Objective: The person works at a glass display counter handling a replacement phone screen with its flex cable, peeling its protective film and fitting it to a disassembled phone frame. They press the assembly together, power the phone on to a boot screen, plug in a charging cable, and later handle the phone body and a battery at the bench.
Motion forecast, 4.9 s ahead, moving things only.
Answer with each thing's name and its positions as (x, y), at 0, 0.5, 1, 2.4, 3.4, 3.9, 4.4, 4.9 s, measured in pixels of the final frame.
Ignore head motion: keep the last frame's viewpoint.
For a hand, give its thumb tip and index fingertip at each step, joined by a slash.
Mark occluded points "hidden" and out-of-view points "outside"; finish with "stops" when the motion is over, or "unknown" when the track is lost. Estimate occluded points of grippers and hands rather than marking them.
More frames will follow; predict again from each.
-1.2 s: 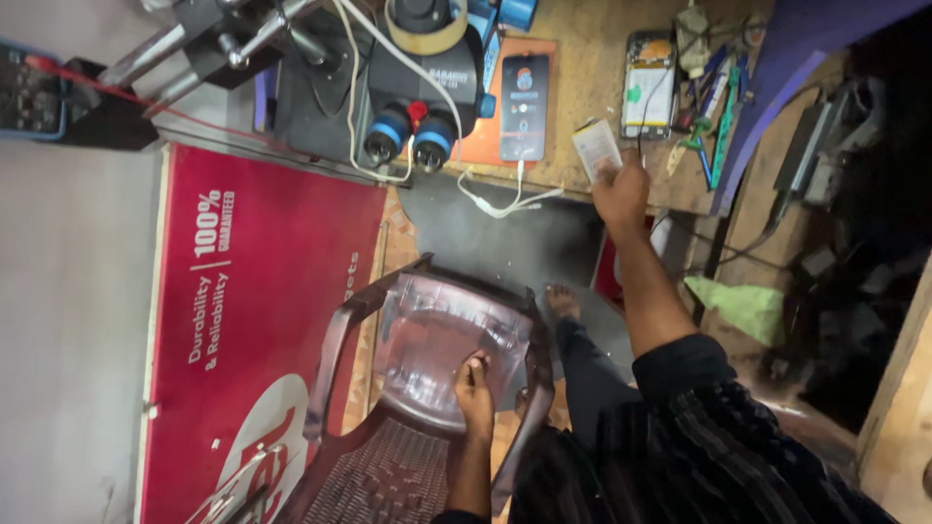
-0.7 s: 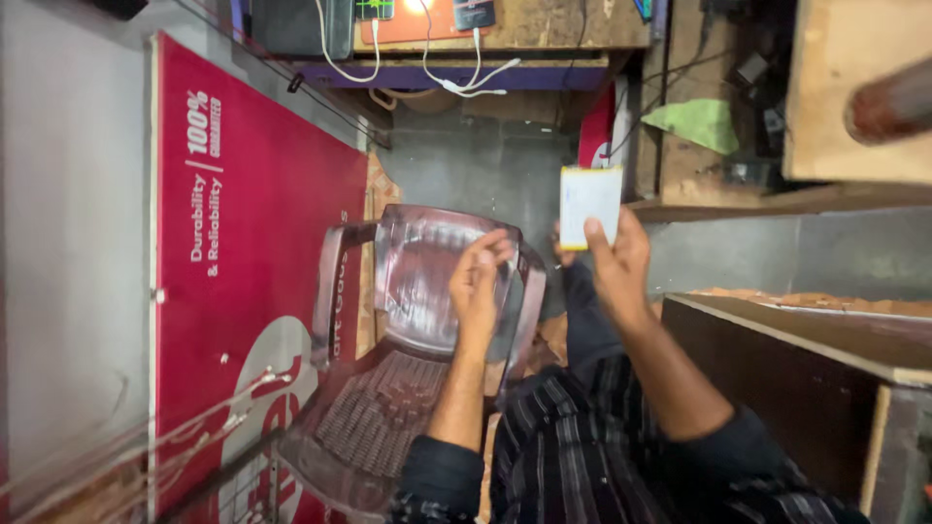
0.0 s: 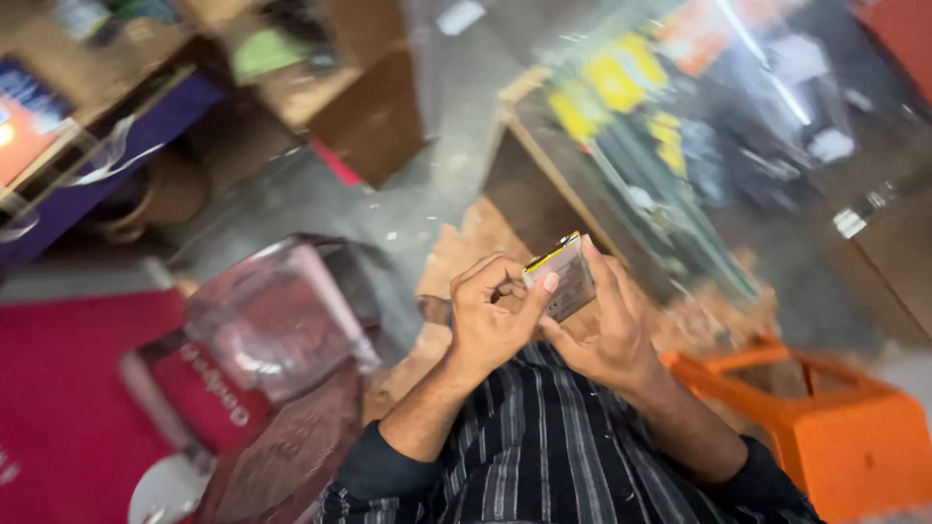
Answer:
white phone battery with yellow edges: (561, 277) (840, 380) outside (925, 27) outside outside (923, 31) outside
left hand: (551, 278)/(530, 285) (802, 367)/(796, 368) (780, 294)/(763, 270) (699, 199)/(631, 211) outside outside/(911, 20) outside outside
right hand: (545, 318)/(591, 243) (797, 391)/(911, 368) (913, 261)/outside (909, 64)/outside outside outside (929, 25)/(921, 5) outside

